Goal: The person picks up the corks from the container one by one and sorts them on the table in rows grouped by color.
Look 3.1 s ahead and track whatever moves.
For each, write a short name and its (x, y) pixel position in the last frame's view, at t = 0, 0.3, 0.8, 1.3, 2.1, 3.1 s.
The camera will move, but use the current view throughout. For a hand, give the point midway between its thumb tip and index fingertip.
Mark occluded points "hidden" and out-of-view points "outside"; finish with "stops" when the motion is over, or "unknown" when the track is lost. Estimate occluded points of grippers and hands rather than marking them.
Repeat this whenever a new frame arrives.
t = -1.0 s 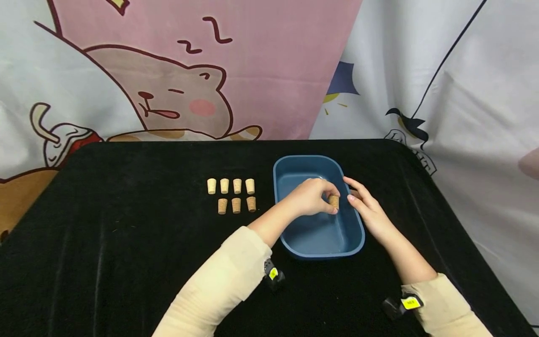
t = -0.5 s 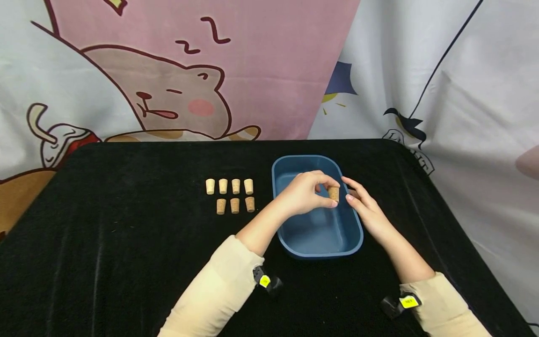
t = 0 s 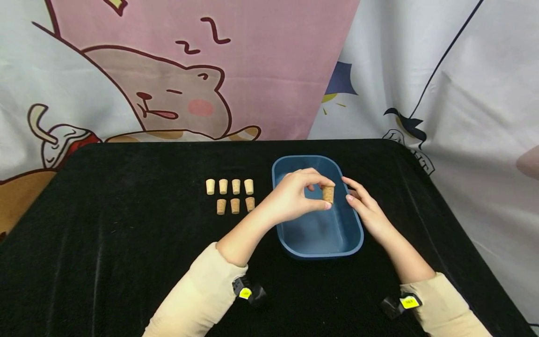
brown cork: (328, 194) (315, 195) (273, 196) (244, 198) (212, 205) (207, 206)
left hand: (338, 196) (324, 196) (281, 199) (252, 200) (218, 206) (213, 206)

